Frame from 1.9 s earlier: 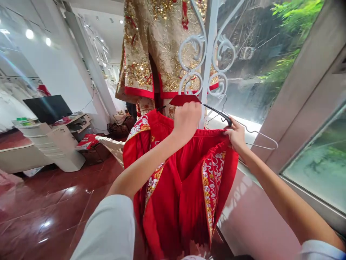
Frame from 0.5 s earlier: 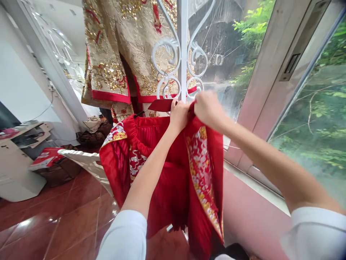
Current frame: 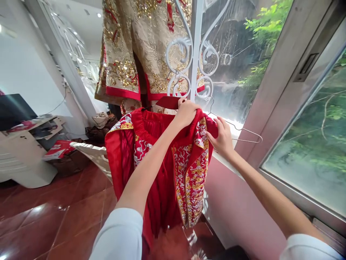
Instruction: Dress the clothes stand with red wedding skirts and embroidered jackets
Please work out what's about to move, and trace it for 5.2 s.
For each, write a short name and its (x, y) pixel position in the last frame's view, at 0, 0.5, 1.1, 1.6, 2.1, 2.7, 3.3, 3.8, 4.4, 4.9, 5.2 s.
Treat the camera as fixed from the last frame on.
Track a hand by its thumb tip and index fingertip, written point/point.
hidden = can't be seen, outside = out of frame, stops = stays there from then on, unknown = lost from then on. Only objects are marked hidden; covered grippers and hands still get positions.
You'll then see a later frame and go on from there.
red pleated embroidered skirt: (165, 170) (172, 165) (178, 174) (170, 169) (171, 163) (179, 170) (177, 164) (175, 172) (179, 167) (179, 167) (176, 165)
left hand: (194, 109)/(201, 112) (193, 111)/(201, 113) (128, 120)/(126, 111) (139, 129)/(135, 130) (124, 81)/(127, 93) (135, 116)/(136, 118) unknown
right hand: (208, 131)/(211, 121) (227, 117)/(224, 123) (222, 125)/(217, 119) (164, 100)/(174, 102) (164, 99)/(174, 103) (169, 105)/(178, 105) (169, 104)/(180, 105) (173, 106)/(177, 104) (207, 114)/(205, 114) unknown

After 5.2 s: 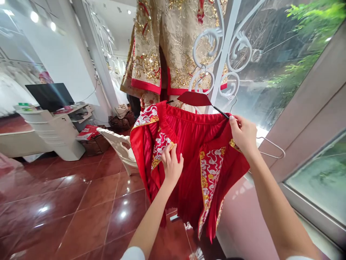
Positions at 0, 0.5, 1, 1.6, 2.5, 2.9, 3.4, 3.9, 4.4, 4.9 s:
red pleated embroidered skirt: (189, 162) (185, 169) (187, 165) (191, 163) (192, 161) (193, 160) (191, 157) (188, 161) (195, 163) (196, 167)
left hand: (179, 155)/(177, 146) (177, 147)/(174, 143) (174, 142)/(178, 134) (183, 160)/(184, 155) (190, 190)/(196, 186) (194, 177)/(197, 172) (189, 177)/(185, 176) (173, 185)/(170, 181) (143, 159)/(146, 157) (140, 147)/(140, 140)
right hand: (231, 118)/(228, 122) (226, 126)/(226, 123) (226, 126)/(226, 124) (200, 157)/(200, 160) (201, 181)/(201, 188) (195, 185)/(199, 193) (192, 183)/(197, 191) (193, 182)/(195, 188) (238, 149)/(236, 152) (218, 144)/(218, 142)

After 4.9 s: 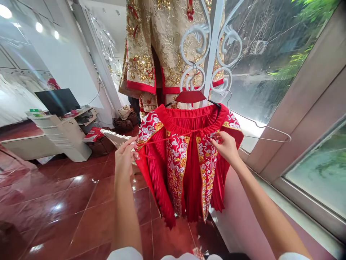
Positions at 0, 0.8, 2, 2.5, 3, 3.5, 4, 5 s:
left hand: (134, 144)/(136, 138) (189, 139)/(189, 139) (174, 126)/(177, 125) (195, 126)/(194, 128) (185, 129)/(185, 130) (188, 123)/(186, 122) (187, 126)/(183, 128) (186, 126)/(186, 124)
right hand: (212, 140)/(212, 138) (199, 135)/(200, 135) (208, 141)/(205, 141) (197, 124)/(192, 127) (202, 126)/(201, 128) (201, 118)/(203, 122) (205, 128)/(204, 123) (204, 127)/(201, 124)

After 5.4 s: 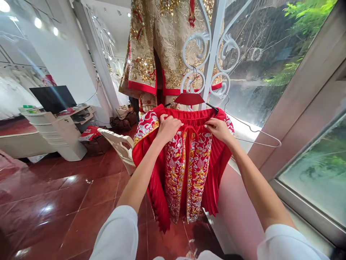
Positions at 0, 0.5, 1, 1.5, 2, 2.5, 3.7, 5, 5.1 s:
red pleated embroidered skirt: (185, 165) (185, 163) (185, 153) (185, 153) (186, 152) (187, 154) (184, 155) (184, 151) (185, 150)
left hand: (182, 124)/(181, 129) (178, 137)/(179, 136) (183, 162)/(178, 152) (181, 166)/(180, 157) (187, 176)/(186, 177) (187, 180)/(187, 181) (185, 179)/(188, 182) (158, 87)/(159, 88) (157, 86)/(158, 86)
right hand: (205, 125)/(203, 127) (204, 137)/(199, 136) (192, 162)/(191, 154) (186, 161)/(185, 164) (188, 174)/(184, 174) (187, 178)/(187, 180) (191, 144)/(194, 148) (223, 92)/(221, 93) (222, 88)/(220, 89)

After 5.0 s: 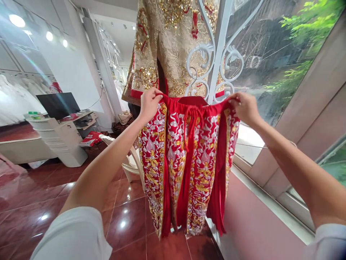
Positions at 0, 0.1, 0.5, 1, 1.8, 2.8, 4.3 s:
red pleated embroidered skirt: (188, 162) (189, 161) (190, 177) (189, 179) (192, 184) (183, 181) (186, 176)
left hand: (161, 97)/(162, 97) (160, 96)/(161, 96) (165, 115)/(167, 114) (167, 115)/(168, 118) (172, 130)/(162, 117) (163, 144)/(160, 141) (145, 121)/(148, 124)
right hand: (228, 101)/(225, 102) (227, 98)/(225, 98) (216, 115)/(215, 115) (222, 122)/(222, 120) (221, 128)/(228, 120) (227, 139)/(225, 136) (235, 123)/(232, 122)

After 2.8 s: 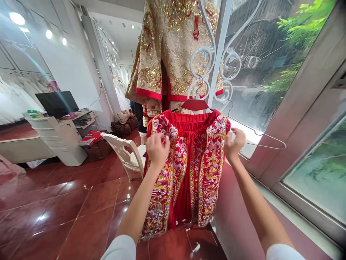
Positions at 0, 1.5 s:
left hand: (167, 137)/(164, 134) (151, 115)/(153, 119)
right hand: (225, 132)/(224, 129) (233, 117)/(230, 116)

